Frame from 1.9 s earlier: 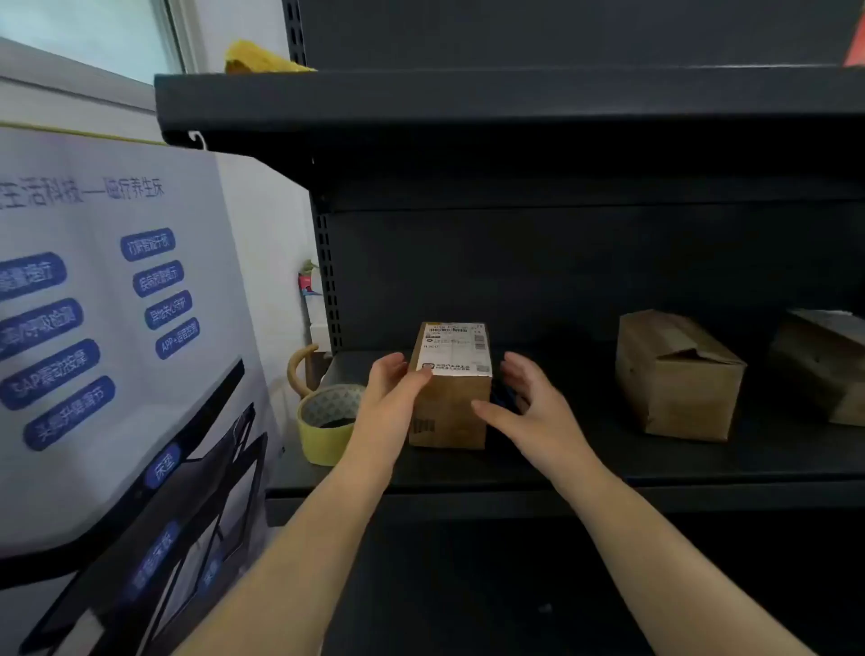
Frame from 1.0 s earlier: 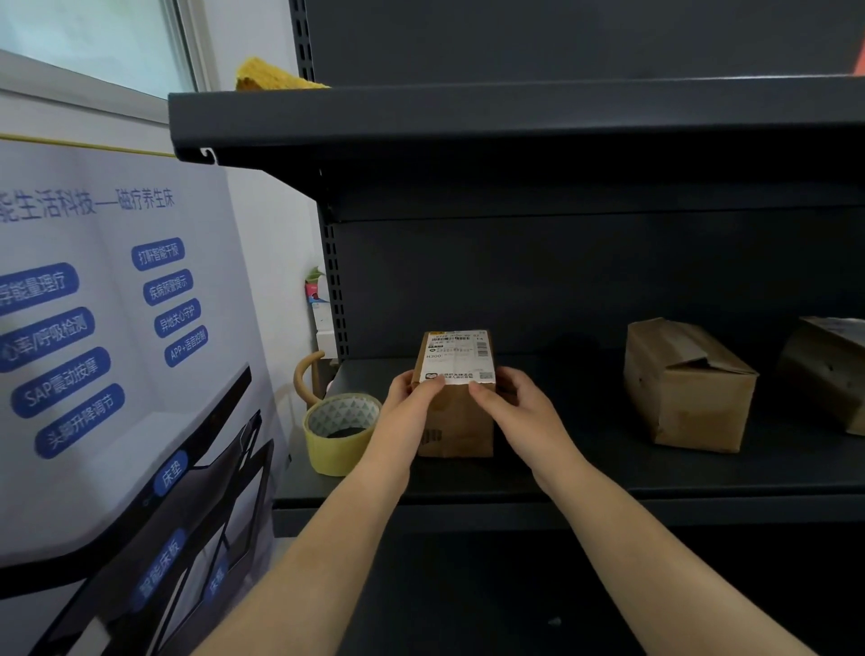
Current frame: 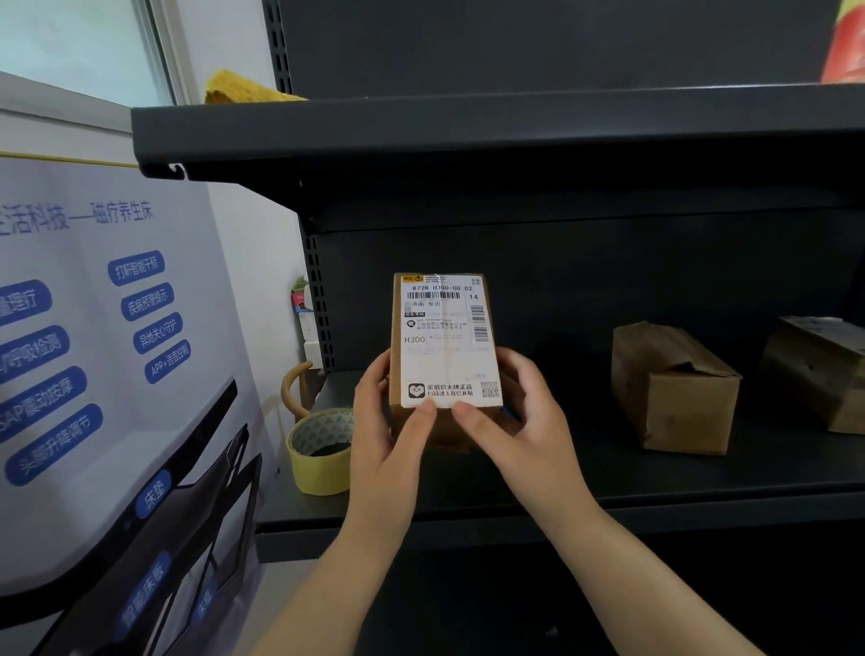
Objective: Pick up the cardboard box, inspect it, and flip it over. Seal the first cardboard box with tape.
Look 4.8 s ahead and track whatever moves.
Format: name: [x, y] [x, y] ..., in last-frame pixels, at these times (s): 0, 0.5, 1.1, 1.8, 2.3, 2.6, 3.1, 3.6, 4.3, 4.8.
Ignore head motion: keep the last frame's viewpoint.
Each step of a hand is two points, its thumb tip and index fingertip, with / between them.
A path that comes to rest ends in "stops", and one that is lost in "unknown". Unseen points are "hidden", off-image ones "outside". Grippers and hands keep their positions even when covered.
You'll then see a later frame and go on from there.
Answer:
small cardboard box with white label and torn side: [445, 354] [435, 352] [402, 380] [409, 362] [433, 385] [446, 422] [447, 432] [439, 433] stops
roll of yellowish clear tape: [324, 450] [324, 450] [324, 450] [324, 450] [324, 450] [324, 450] [324, 450] [336, 450] [286, 435] [322, 452]
left hand: [438, 401]/[402, 348] [430, 436]/[383, 366] [339, 427]/[405, 397] [468, 424]/[395, 360] [455, 424]/[379, 355] [465, 447]/[409, 391] [360, 377]/[333, 346] [375, 454]/[350, 400] [301, 463]/[340, 380] [338, 477]/[381, 387]
right hand: [447, 404]/[478, 347] [440, 445]/[480, 345] [406, 480]/[398, 434] [431, 462]/[452, 363] [473, 382]/[463, 368] [487, 388]/[460, 403] [466, 424]/[456, 358] [445, 452]/[421, 391] [420, 436]/[406, 380] [374, 393]/[362, 388]

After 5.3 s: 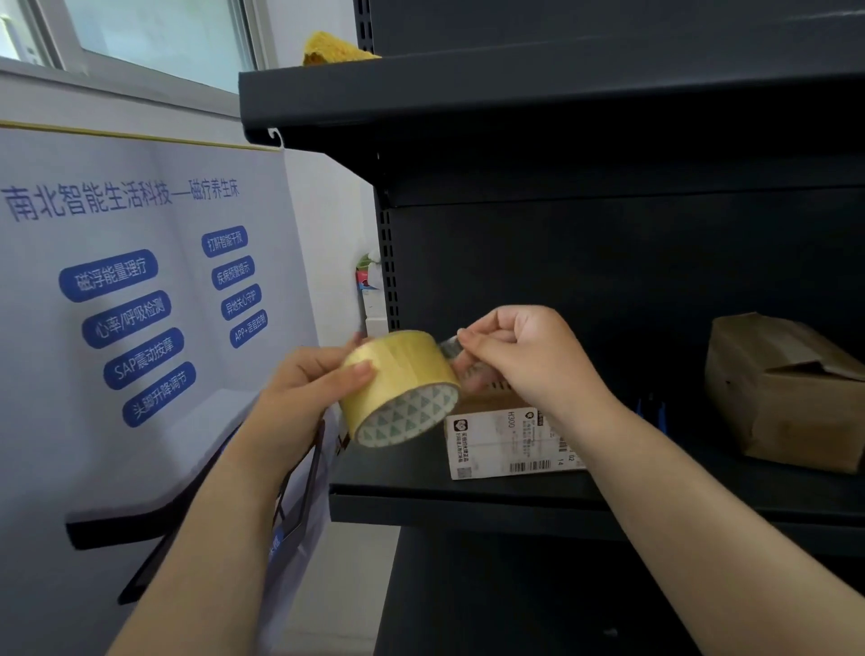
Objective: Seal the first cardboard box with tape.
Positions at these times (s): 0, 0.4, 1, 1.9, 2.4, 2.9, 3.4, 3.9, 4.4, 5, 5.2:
small cardboard box with white label and torn side: [519, 423] [519, 423] [519, 423] [519, 423] [519, 423] [519, 423] [519, 423] [503, 408] [478, 408] [491, 390] [508, 389]
roll of yellowish clear tape: [399, 388] [358, 387] [351, 338] [338, 381] [344, 401] [365, 430] [366, 436] [361, 436] [348, 437] [362, 354] [378, 352]
left hand: [383, 376]/[401, 377] [391, 343]/[366, 366] [347, 279]/[352, 316] [405, 350]/[383, 375] [403, 374]/[383, 396] [423, 398]/[403, 414] [422, 407]/[406, 414] [416, 400]/[402, 412] [408, 402]/[394, 410] [391, 317]/[394, 327] [423, 318]/[423, 318]
right hand: [460, 330]/[456, 338] [498, 301]/[499, 310] [563, 304]/[565, 315] [592, 342]/[590, 349] [588, 359]/[586, 363] [575, 375]/[568, 386] [464, 374]/[454, 315] [517, 390]/[527, 376] [463, 451]/[391, 347] [447, 381]/[442, 285] [496, 372]/[489, 296]

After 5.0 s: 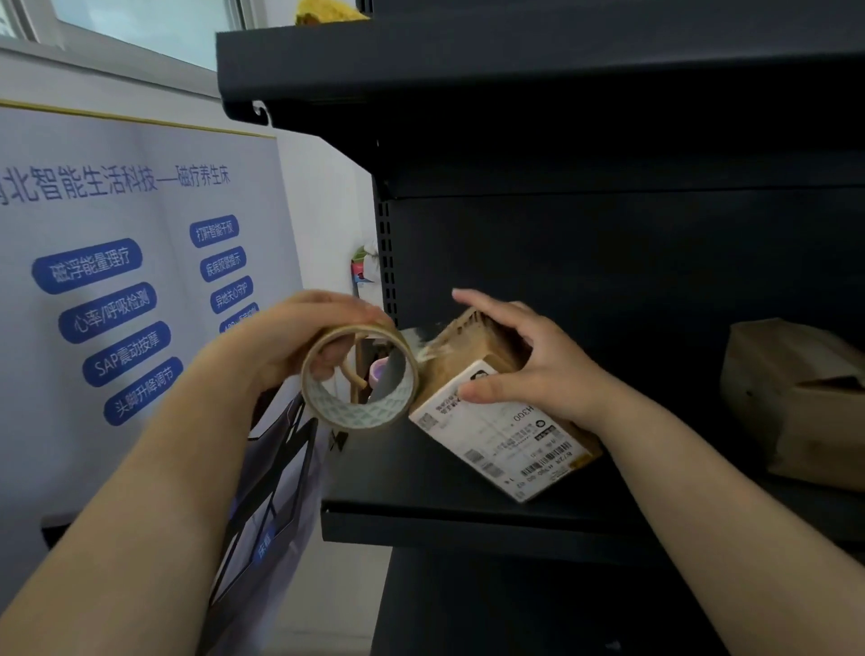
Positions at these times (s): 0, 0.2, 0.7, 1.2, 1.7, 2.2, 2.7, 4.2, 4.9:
small cardboard box with white label and torn side: [503, 406] [521, 406] [557, 418] [554, 415] [563, 417] [590, 398] [558, 429] [573, 419] [582, 425]
roll of yellowish clear tape: [359, 376] [367, 372] [438, 396] [444, 389] [448, 376] [438, 409] [427, 440] [434, 399] [468, 412]
left hand: [390, 320]/[392, 330] [424, 321]/[425, 321] [491, 343]/[471, 358] [461, 328]/[453, 370] [458, 331]/[443, 354] [470, 350]/[451, 373] [486, 384]/[459, 397] [475, 349]/[456, 378] [518, 367]/[490, 382]
right hand: [452, 393]/[447, 286] [508, 385]/[499, 299] [507, 387]/[490, 318] [492, 351]/[475, 325] [530, 333]/[499, 320] [592, 328]/[574, 310] [649, 335]/[634, 305] [605, 391]/[570, 341] [533, 434]/[475, 333]

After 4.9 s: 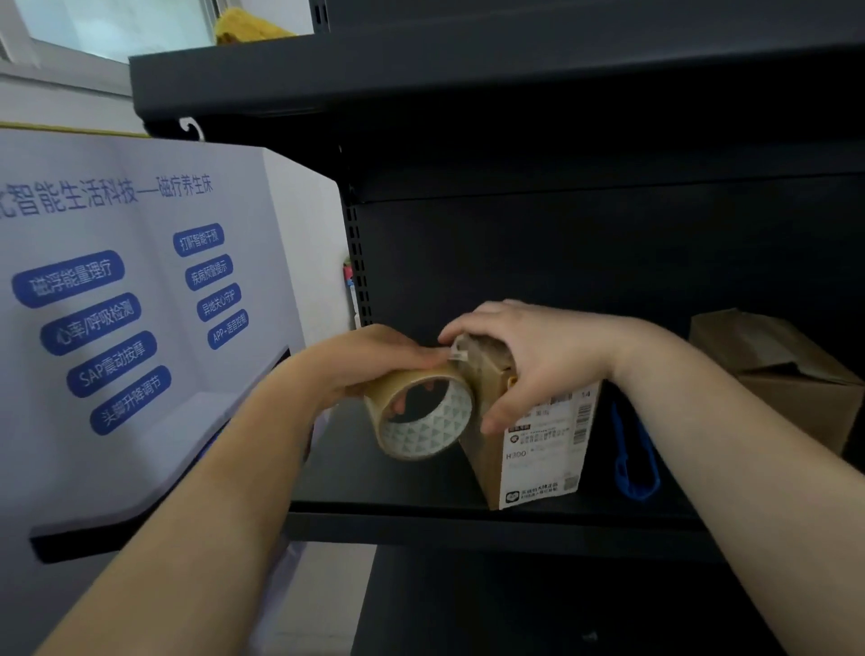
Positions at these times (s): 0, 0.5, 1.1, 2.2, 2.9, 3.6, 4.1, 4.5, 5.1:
small cardboard box with white label and torn side: [527, 419] [535, 407] [509, 422] [493, 385] [493, 375] [489, 366] stops
roll of yellowish clear tape: [419, 410] [384, 396] [393, 458] [458, 448] [480, 448] [504, 445] stops
blue utility knife: [634, 450] [634, 450] [634, 450] [634, 450] [634, 450] [628, 449] [566, 374] [639, 384] [675, 422]
left hand: [465, 365]/[443, 381] [393, 345]/[391, 363] [448, 406]/[430, 418] [491, 416]/[462, 390] [524, 445]/[498, 356] [537, 438]/[513, 362] [539, 436]/[512, 359] [535, 434]/[511, 359] [534, 429]/[512, 394]
right hand: [477, 429]/[427, 333] [539, 393]/[500, 317] [546, 413]/[514, 361] [469, 356]/[479, 328] [475, 351]/[470, 328] [593, 431]/[621, 427] [567, 362]/[532, 342] [645, 383]/[630, 384] [491, 351]/[480, 324]

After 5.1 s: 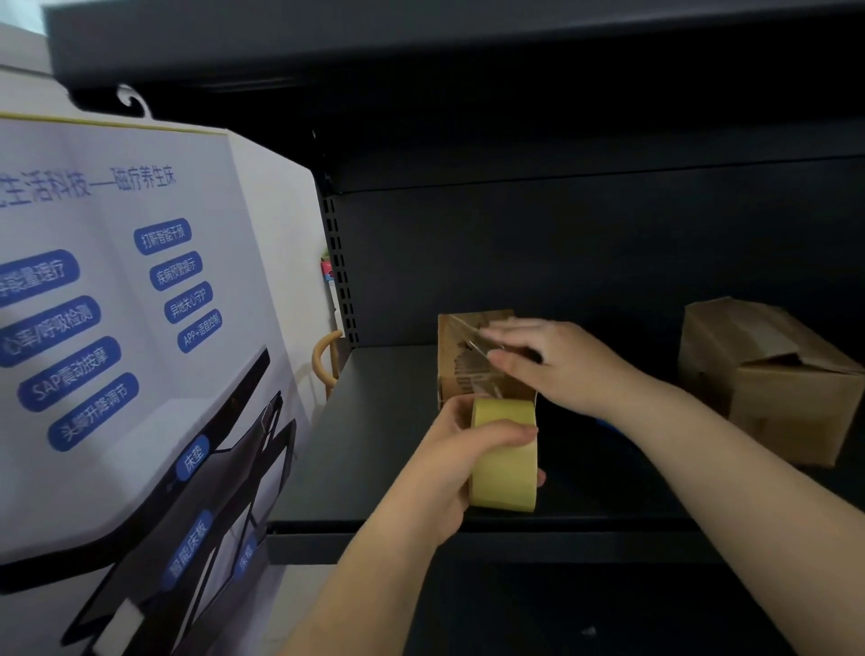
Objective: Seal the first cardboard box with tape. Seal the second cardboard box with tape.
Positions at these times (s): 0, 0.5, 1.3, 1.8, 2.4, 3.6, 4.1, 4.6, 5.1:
small cardboard box with white label and torn side: [484, 369] [481, 370] [438, 378] [511, 386] stops
roll of yellowish clear tape: [503, 453] [492, 487] [378, 477] [511, 444] [692, 371] [730, 409] [742, 421] [739, 386] [770, 375]
blue utility knife: [689, 421] [724, 457] [724, 457] [629, 437] outside outside stops
cardboard box with loose flaps and ripped label: [768, 380] [768, 380] [768, 380] [768, 380] [768, 380] [834, 385] [761, 395] stops
left hand: [536, 433]/[509, 395] [538, 485]/[513, 429] [434, 495]/[401, 411] [577, 469]/[521, 383] [678, 340]/[698, 313] [804, 390]/[700, 348] [845, 419]/[712, 361] [805, 371]/[773, 333] [858, 370]/[765, 310]
right hand: [485, 350]/[471, 321] [473, 394]/[467, 330] [411, 424]/[437, 346] [614, 446]/[599, 397] outside [816, 334]/[730, 246] [721, 409]/[666, 320] [731, 328]/[721, 361] [684, 318]/[750, 344]

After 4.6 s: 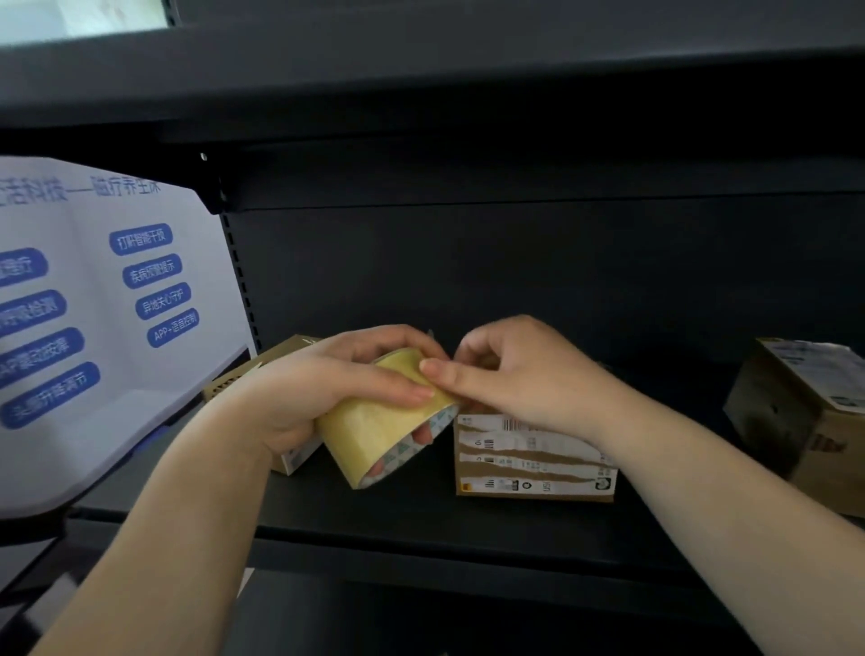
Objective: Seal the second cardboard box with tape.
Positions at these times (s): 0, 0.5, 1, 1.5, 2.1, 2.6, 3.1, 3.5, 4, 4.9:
roll of yellowish clear tape: [385, 418] [368, 410] [395, 328] [384, 325] [365, 316] [347, 356] [354, 388] [359, 425] [378, 447] [382, 454]
left hand: [428, 409]/[461, 371] [392, 411]/[436, 349] [371, 305]/[406, 300] [375, 275]/[401, 300] [415, 269]/[383, 295] [418, 322]/[408, 333] [422, 356]/[413, 365] [422, 383]/[416, 396] [442, 404]/[437, 407] [440, 412]/[445, 413]
right hand: [404, 363]/[440, 394] [411, 350]/[441, 380] [437, 283]/[454, 314] [514, 259]/[532, 286] [614, 259]/[621, 277] [628, 317]/[638, 344] [625, 355]/[625, 385] [619, 380]/[625, 415] [612, 400]/[593, 421] [543, 369]/[583, 280]

